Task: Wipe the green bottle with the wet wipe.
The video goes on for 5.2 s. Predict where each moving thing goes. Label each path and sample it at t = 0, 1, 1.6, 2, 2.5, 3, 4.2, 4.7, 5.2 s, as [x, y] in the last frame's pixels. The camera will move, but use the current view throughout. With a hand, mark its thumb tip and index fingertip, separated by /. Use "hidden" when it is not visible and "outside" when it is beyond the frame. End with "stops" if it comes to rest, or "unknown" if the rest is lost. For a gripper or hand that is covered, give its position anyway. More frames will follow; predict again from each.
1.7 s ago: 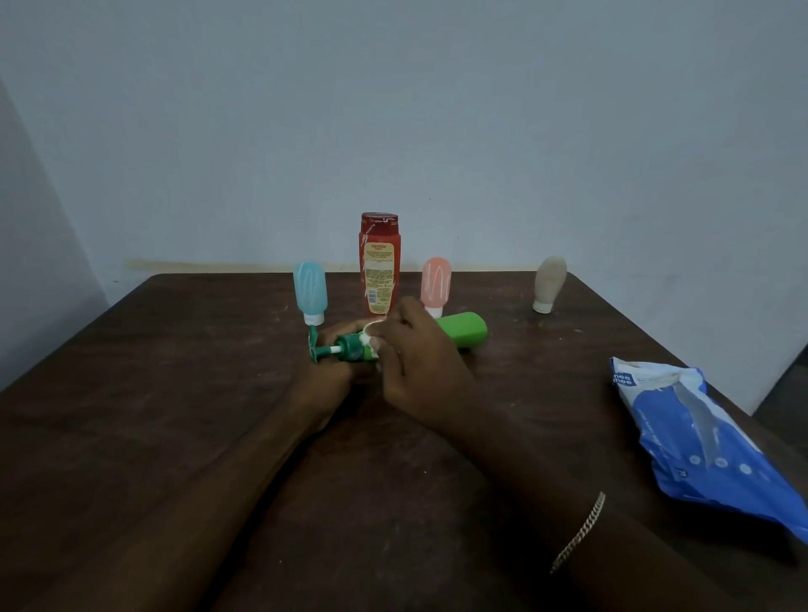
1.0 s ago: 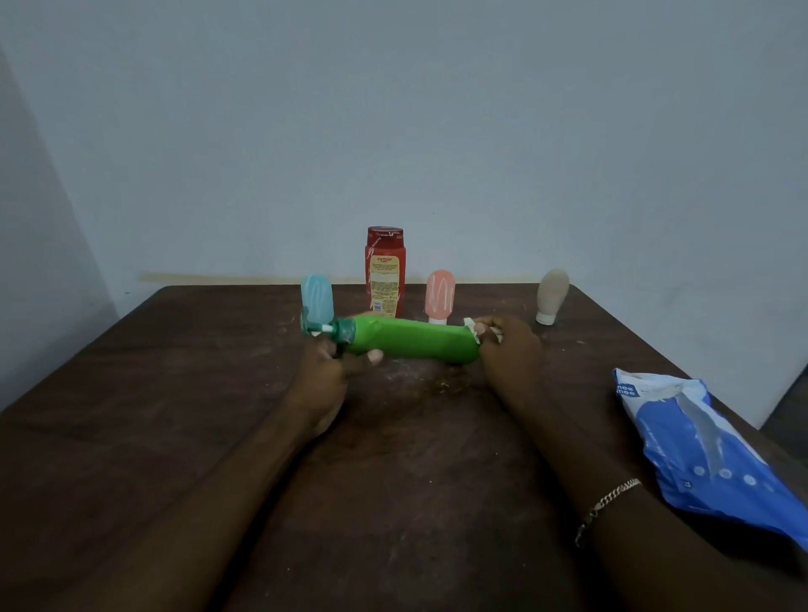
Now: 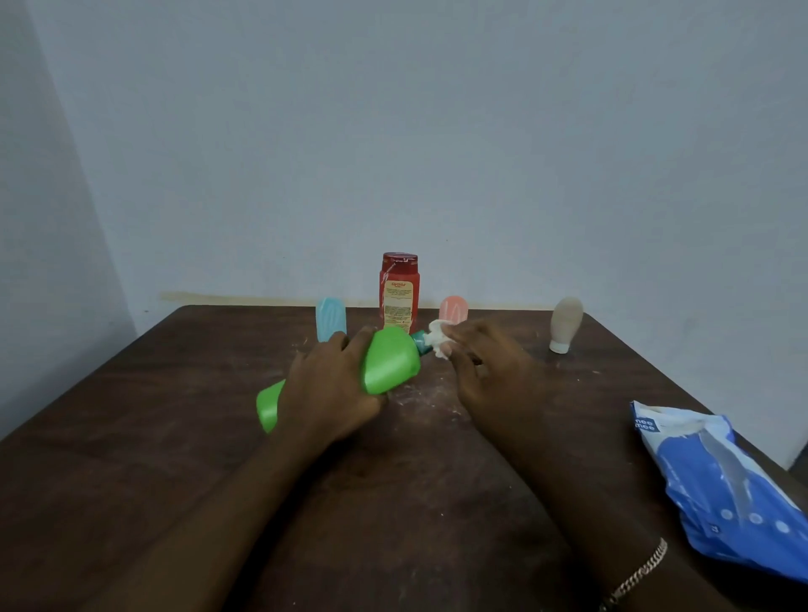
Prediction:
green pump bottle: [360, 372] [371, 376] [382, 396] [400, 378] [373, 346] [385, 360] [388, 375] [372, 362] [364, 358]
white wet wipe: [438, 337] [437, 346] [452, 371] [455, 335] [421, 317] [434, 306] [473, 331] [483, 313] [483, 323]
left hand: [390, 390]/[371, 321] [403, 393]/[384, 320] [405, 430]/[413, 348] [418, 408]/[411, 331] [398, 376]/[383, 310] [403, 389]/[395, 327] [399, 406]/[410, 338] [380, 394]/[394, 329] [373, 390]/[384, 329]
right hand: [455, 341]/[450, 324] [446, 370]/[441, 359] [460, 366]/[447, 369] [455, 352]/[440, 336] [442, 324]/[438, 315] [468, 315]/[456, 296] [471, 349]/[451, 326] [489, 310]/[481, 301] [487, 320]/[486, 316]

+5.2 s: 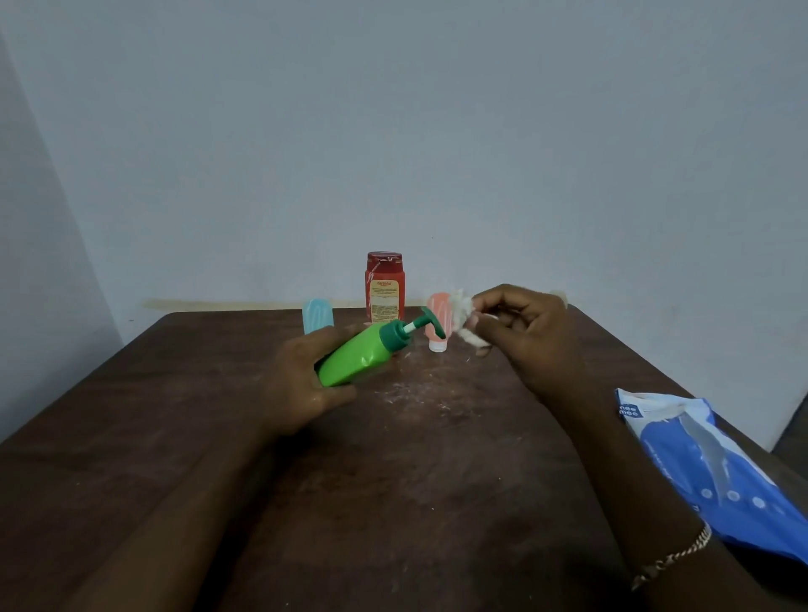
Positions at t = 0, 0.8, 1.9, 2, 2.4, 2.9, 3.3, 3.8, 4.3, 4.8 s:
green pump bottle: [350, 358] [341, 353] [329, 355] [330, 354] [331, 348] [334, 348] [338, 347] [345, 351] [317, 340] [330, 346]
white wet wipe: [465, 318] [443, 339] [423, 351] [416, 357] [411, 348] [393, 361] [409, 346] [411, 344] [412, 346] [415, 369]
left hand: [360, 389]/[369, 328] [357, 384]/[361, 325] [362, 338]/[348, 318] [355, 328]/[346, 321] [265, 317]/[337, 335] [313, 319]/[342, 338] [318, 315]/[346, 331] [326, 318]/[351, 334] [302, 315]/[323, 320] [313, 323]/[333, 333]
right hand: [469, 316]/[467, 311] [452, 329]/[446, 314] [430, 343]/[421, 327] [424, 349]/[415, 334] [421, 343]/[417, 330] [405, 352]/[397, 339] [415, 339]/[412, 326] [416, 337]/[405, 320] [417, 346]/[412, 341] [423, 362]/[418, 353]

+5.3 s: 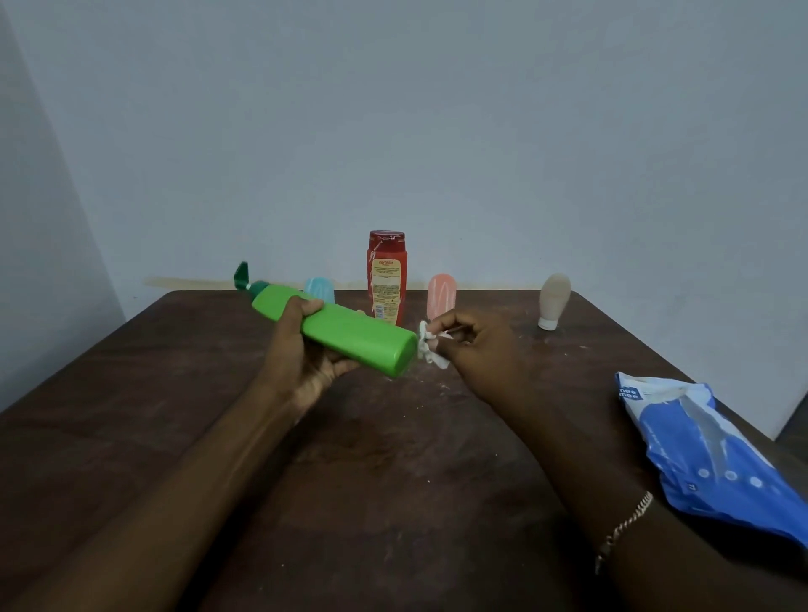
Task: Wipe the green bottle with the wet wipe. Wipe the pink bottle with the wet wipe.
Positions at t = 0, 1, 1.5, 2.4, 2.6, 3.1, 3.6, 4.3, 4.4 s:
green pump bottle: [332, 327] [510, 264] [503, 270] stops
white wet wipe: [429, 344] [541, 337] [531, 337] [524, 338] [514, 337] [502, 335] [477, 334] [434, 362] [428, 368]
small pink bottle with white cap: [441, 300] [441, 300] [441, 300] [441, 300] [441, 300] [441, 300] [436, 325] [405, 375] [403, 375]
left hand: [326, 304]/[342, 307] [514, 267]/[516, 232] [499, 273]/[502, 239] [472, 294]/[459, 269] [448, 330]/[424, 314] [456, 326]/[420, 312] [439, 350]/[419, 336] [394, 391]/[382, 372] [394, 387]/[385, 375]
right hand: [432, 341]/[430, 335] [541, 340]/[542, 329] [528, 347]/[529, 332] [525, 343]/[517, 332] [515, 338]/[509, 327] [502, 338]/[506, 324] [476, 337]/[476, 325] [433, 359]/[430, 348] [426, 365]/[423, 353]

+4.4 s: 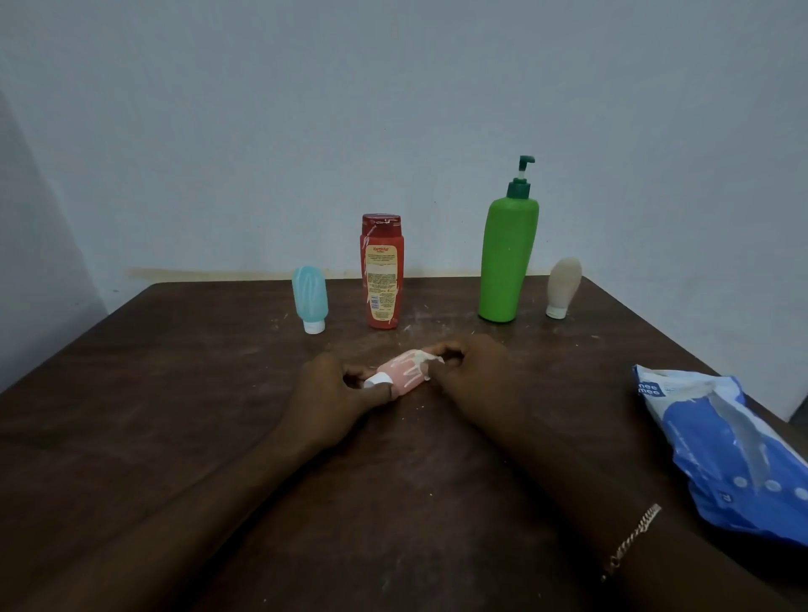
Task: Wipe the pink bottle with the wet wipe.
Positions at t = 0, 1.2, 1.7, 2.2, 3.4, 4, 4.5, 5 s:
white wet wipe: [428, 363] [441, 363] [447, 352] [449, 348] [445, 345] [390, 364] [441, 345] [402, 375]
small pink bottle with white cap: [401, 372] [406, 374] [411, 372] [413, 374] [403, 367] [386, 341] [401, 368] [390, 375]
left hand: [392, 386]/[382, 372] [397, 395]/[382, 382] [399, 393]/[384, 376] [399, 399]/[384, 376] [380, 378]/[373, 369] [364, 358]/[361, 364] [389, 386]/[375, 359] [386, 387]/[378, 365]
right hand: [427, 361]/[423, 347] [435, 365]/[437, 358] [447, 349]/[446, 339] [446, 343]/[445, 341] [445, 346]/[445, 343] [391, 360]/[393, 358] [432, 341]/[432, 342] [402, 369]/[396, 358]

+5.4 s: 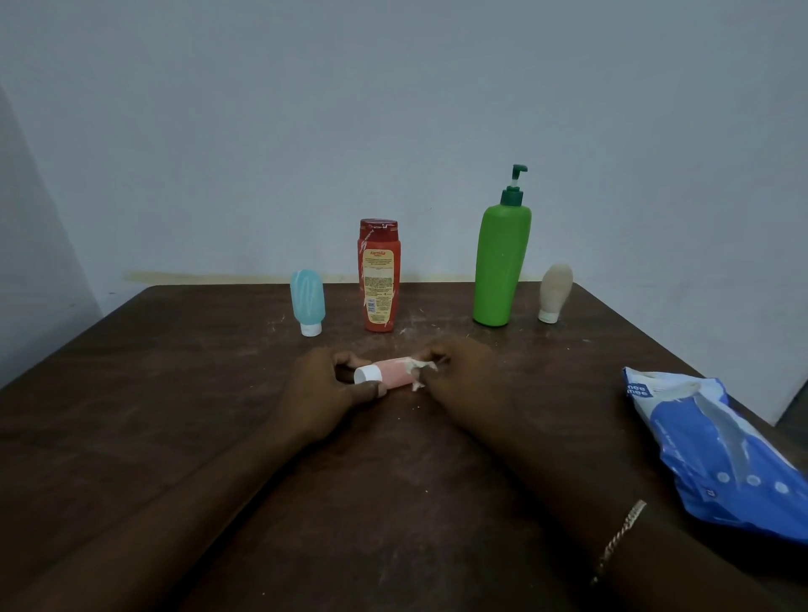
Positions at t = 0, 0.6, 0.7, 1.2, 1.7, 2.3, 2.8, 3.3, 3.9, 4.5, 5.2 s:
white wet wipe: [419, 371] [391, 373] [391, 377] [391, 373] [411, 369] [422, 355] [375, 377] [389, 366] [425, 356] [429, 355] [412, 351]
small pink bottle with white cap: [391, 374] [386, 368] [386, 368] [384, 377] [391, 372] [396, 373] [387, 374] [379, 376] [385, 368] [388, 367] [357, 362]
left hand: [383, 386]/[373, 368] [382, 389]/[374, 373] [382, 392]/[374, 374] [379, 400]/[370, 375] [380, 391]/[366, 370] [389, 394]/[383, 364] [384, 392]/[385, 365] [378, 393]/[371, 367] [384, 386]/[367, 358] [384, 384]/[369, 356] [366, 345]/[364, 336]
right hand: [414, 367]/[409, 360] [389, 381]/[381, 365] [392, 377]/[386, 366] [392, 371]/[383, 355] [411, 364]/[407, 357] [421, 350]/[414, 341] [371, 375]/[367, 349] [383, 364]/[378, 345] [421, 354]/[417, 342] [428, 355]/[422, 345] [407, 350]/[404, 343]

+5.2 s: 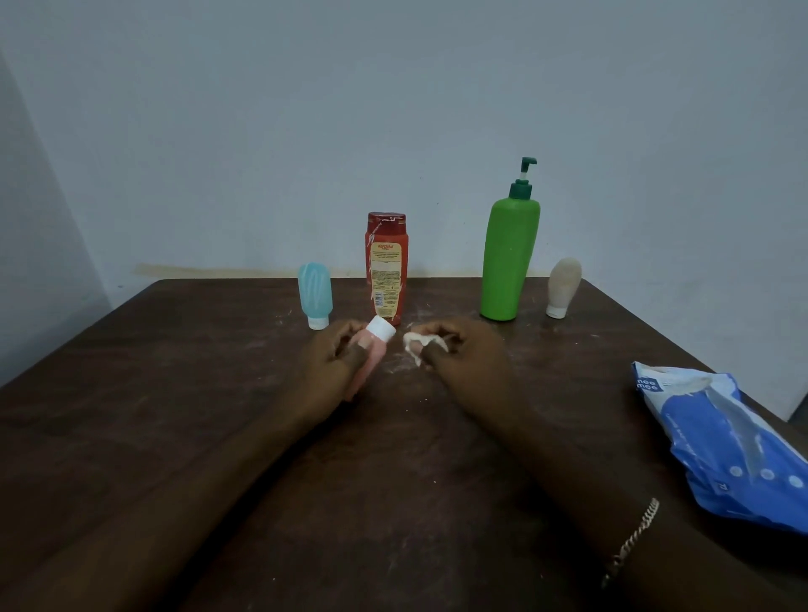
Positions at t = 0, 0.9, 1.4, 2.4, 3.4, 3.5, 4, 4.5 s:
white wet wipe: [422, 344] [409, 382] [387, 348] [399, 363] [406, 349] [407, 355] [455, 324] hidden
small pink bottle with white cap: [366, 355] [377, 367] [367, 364] [352, 370] [363, 376] [361, 371] [370, 355] [407, 326]
left hand: [375, 338]/[373, 329] [392, 385]/[390, 351] [386, 373]/[383, 363] [374, 390]/[380, 364] [385, 390]/[393, 356] [383, 385]/[390, 354] [379, 359]/[376, 329] [406, 343]/[395, 303]
right hand: [416, 343]/[413, 336] [402, 379]/[395, 373] [386, 353]/[375, 331] [400, 360]/[388, 349] [406, 353]/[398, 339] [407, 357]/[400, 342] [455, 326]/[456, 323] [495, 324]/[492, 321]

